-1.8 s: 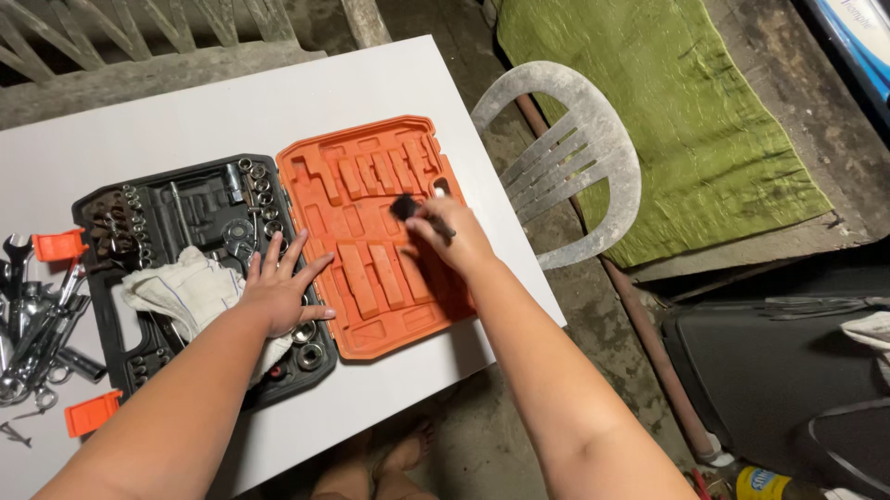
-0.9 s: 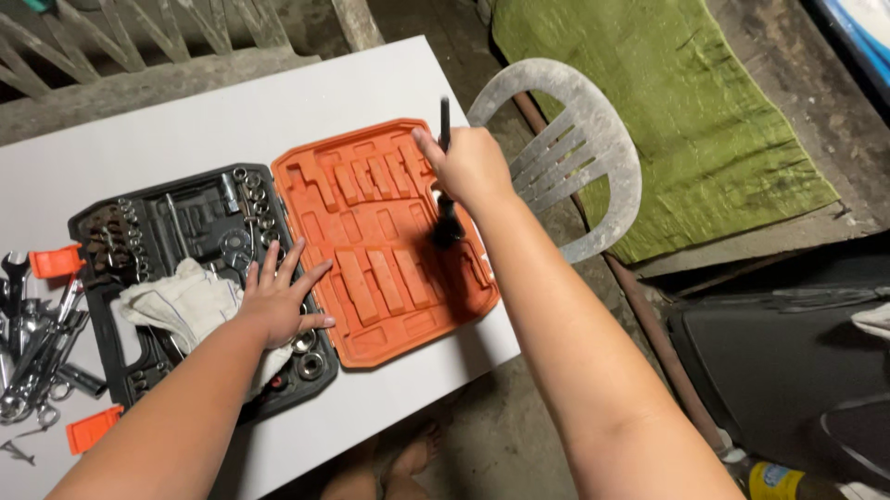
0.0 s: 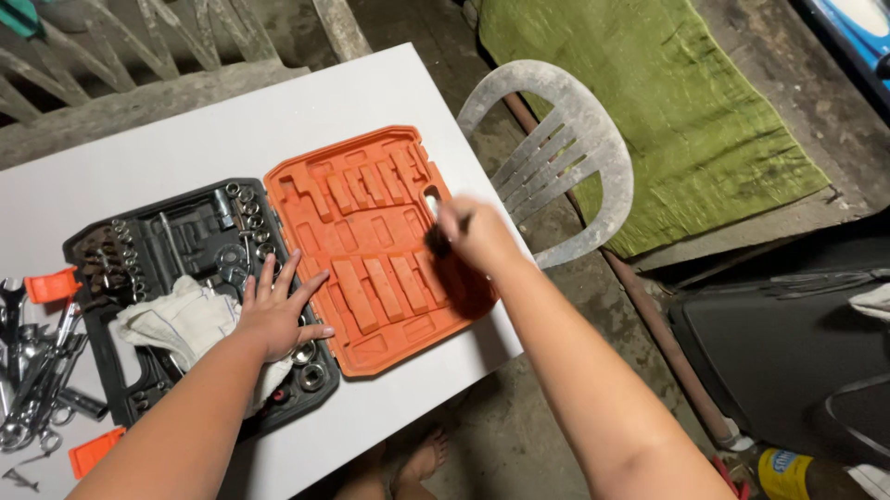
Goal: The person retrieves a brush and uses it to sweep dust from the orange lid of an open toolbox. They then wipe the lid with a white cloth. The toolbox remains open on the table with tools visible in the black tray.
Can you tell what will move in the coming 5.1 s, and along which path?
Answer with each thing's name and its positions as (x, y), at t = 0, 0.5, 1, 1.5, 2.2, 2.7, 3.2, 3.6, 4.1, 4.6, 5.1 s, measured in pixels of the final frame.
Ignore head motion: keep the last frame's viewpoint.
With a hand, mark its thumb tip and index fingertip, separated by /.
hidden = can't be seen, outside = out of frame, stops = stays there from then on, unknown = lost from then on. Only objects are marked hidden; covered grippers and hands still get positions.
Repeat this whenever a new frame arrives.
black dusting brush: (449, 232) (467, 272) (486, 287) (488, 286) (439, 322) (396, 327) (406, 329) (406, 319) (389, 331) (398, 312) (384, 329)
right hand: (440, 206)/(451, 224) (448, 242)/(455, 253) (479, 249)/(489, 267) (487, 246)/(492, 276) (441, 290)/(443, 311) (406, 284)/(407, 309) (408, 288)/(405, 322) (411, 284)/(405, 319) (384, 296)/(383, 320) (396, 270)/(396, 307) (382, 286)/(388, 310)

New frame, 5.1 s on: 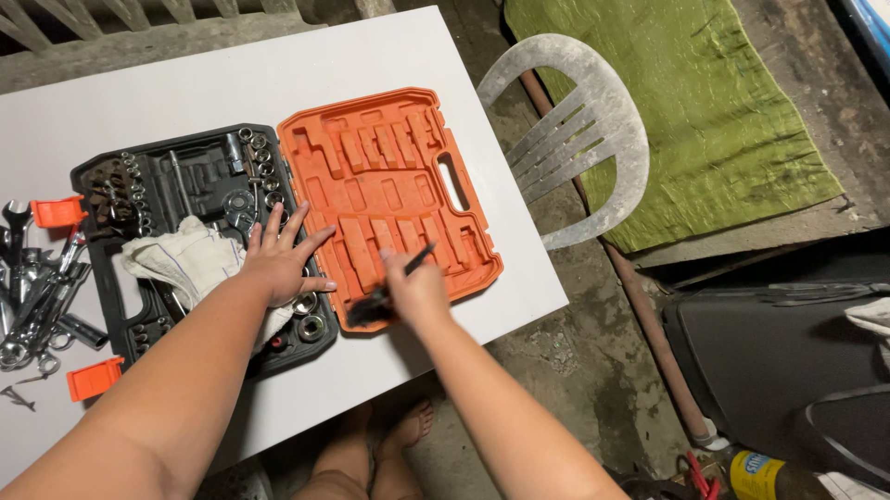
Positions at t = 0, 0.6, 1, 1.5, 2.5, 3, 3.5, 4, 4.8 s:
black dusting brush: (388, 289) (390, 303) (402, 274) (390, 292) (408, 274) (319, 143) (318, 141) (392, 252) (234, 228)
white cloth: (192, 265) (192, 265) (192, 265) (192, 265) (192, 265) (192, 265) (192, 265) (192, 265) (213, 285)
left hand: (334, 292)/(331, 229) (334, 292)/(331, 229) (335, 291)/(330, 229) (333, 292)/(330, 230) (331, 290)/(328, 227) (340, 285)/(327, 229) (339, 284)/(328, 229) (337, 287)/(331, 222) (197, 261)/(168, 250)
right hand: (390, 246)/(394, 272) (377, 284)/(384, 295) (404, 239)/(404, 275) (397, 252)/(395, 285) (393, 225)/(407, 264) (305, 134)/(309, 133) (290, 110)/(302, 140) (363, 201)/(392, 224) (246, 289)/(239, 241)

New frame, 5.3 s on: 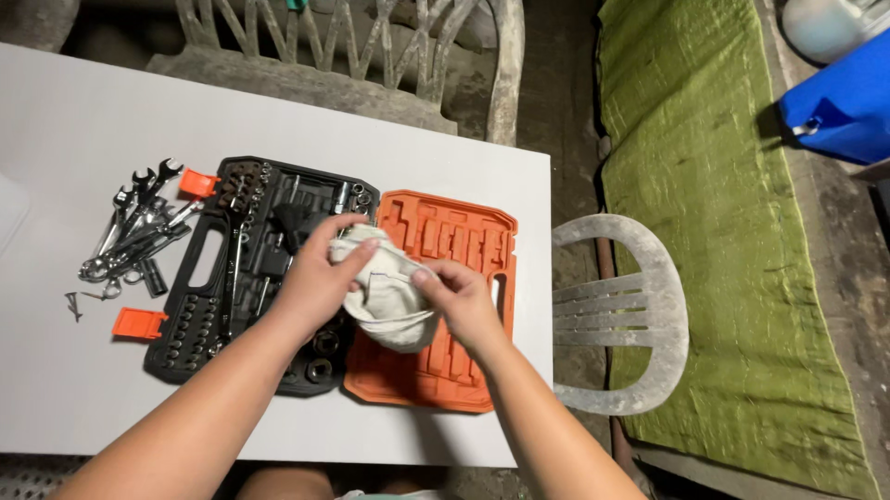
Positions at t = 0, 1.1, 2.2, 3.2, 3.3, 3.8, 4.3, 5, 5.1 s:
white cloth: (388, 292) (432, 324) (432, 306) (432, 301) (431, 308) (439, 293) (448, 284) (475, 271) (491, 270)
left hand: (373, 253)/(360, 229) (414, 264)/(416, 263) (381, 272)/(383, 233) stops
right hand: (417, 279)/(410, 276) (443, 291)/(434, 289) (392, 236)/(400, 225) (396, 224)/(396, 209) (395, 229)/(393, 206) (451, 226)/(437, 212) (456, 221)/(446, 213) (509, 234)/(515, 230) (512, 231)/(516, 226)

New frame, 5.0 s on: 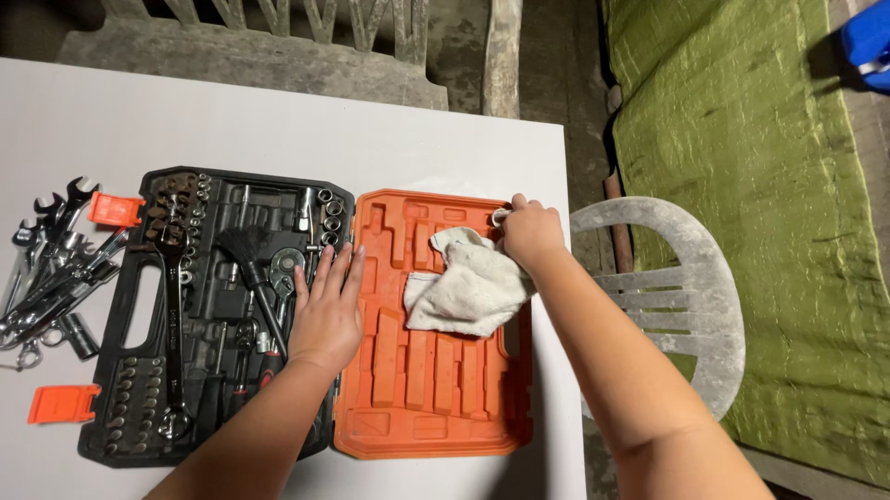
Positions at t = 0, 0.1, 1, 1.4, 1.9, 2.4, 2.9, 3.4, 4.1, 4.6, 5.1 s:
white cloth: (470, 286) (489, 285) (458, 324) (460, 357) (457, 354) (455, 375) (455, 380) (455, 391) (459, 398) (449, 370) (447, 368)
right hand: (509, 241)/(516, 235) (512, 238)/(517, 231) (470, 310)/(485, 301) (500, 266)/(504, 244) (491, 271)/(484, 246) (482, 310)/(481, 286) (471, 270)/(463, 241) (460, 302)/(455, 270) (437, 321)/(440, 288) (428, 275)/(436, 245) (408, 294)/(415, 253)

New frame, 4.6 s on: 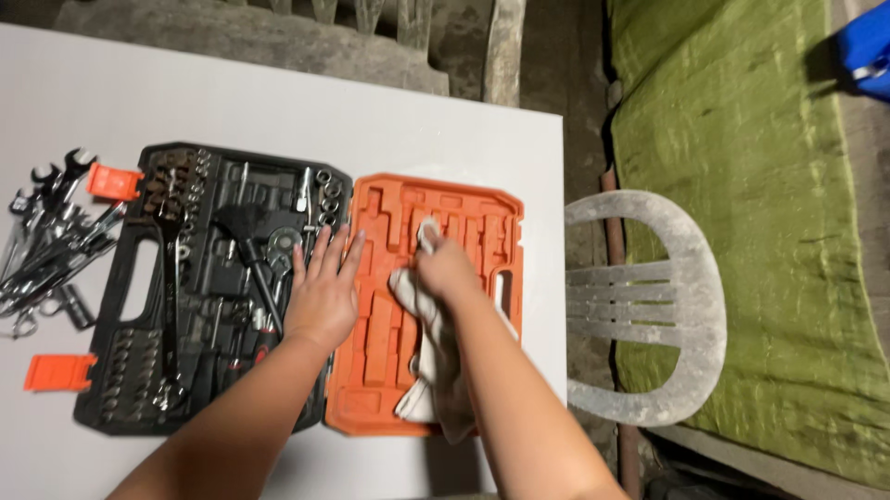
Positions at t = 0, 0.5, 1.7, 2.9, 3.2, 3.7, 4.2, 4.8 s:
white cloth: (439, 350) (438, 348) (442, 343) (451, 358) (462, 323) (465, 327) (466, 348) (418, 372)
left hand: (351, 285)/(361, 234) (351, 285)/(362, 234) (354, 283)/(365, 232) (350, 284)/(360, 234) (354, 283)/(366, 233) (354, 281)/(365, 231) (357, 278)/(365, 236) (382, 281)/(395, 286)
right hand: (423, 255)/(431, 227) (401, 273)/(410, 234) (400, 287)/(413, 246) (421, 301)/(415, 297) (503, 256)/(469, 245) (511, 260)/(485, 252) (426, 310)/(417, 316) (425, 361)/(418, 351)

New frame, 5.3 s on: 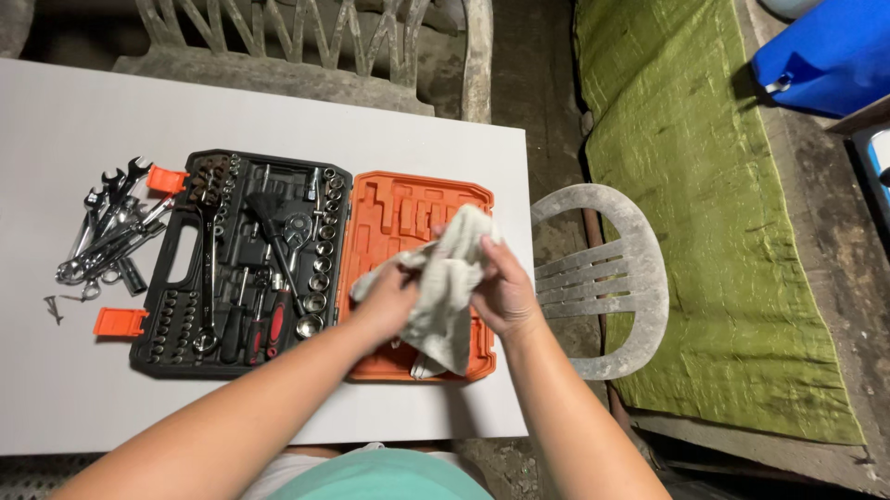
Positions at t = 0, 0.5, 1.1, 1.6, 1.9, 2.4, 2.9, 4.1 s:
white cloth: (439, 292) (459, 330) (509, 346) (455, 324) (450, 337) (465, 330) (466, 331) (460, 338)
left hand: (426, 281)/(418, 265) (417, 347)/(414, 302) (349, 299)/(345, 258) (352, 304)/(352, 266) (348, 300)/(349, 263) (346, 292)/(348, 254) stops
right hand: (476, 239)/(453, 219) (463, 339)/(480, 298) (459, 317)/(461, 298) (372, 327)/(377, 293) (374, 346)/(377, 318) (399, 358)/(389, 340) (386, 362)/(371, 342) (378, 367)/(360, 349)

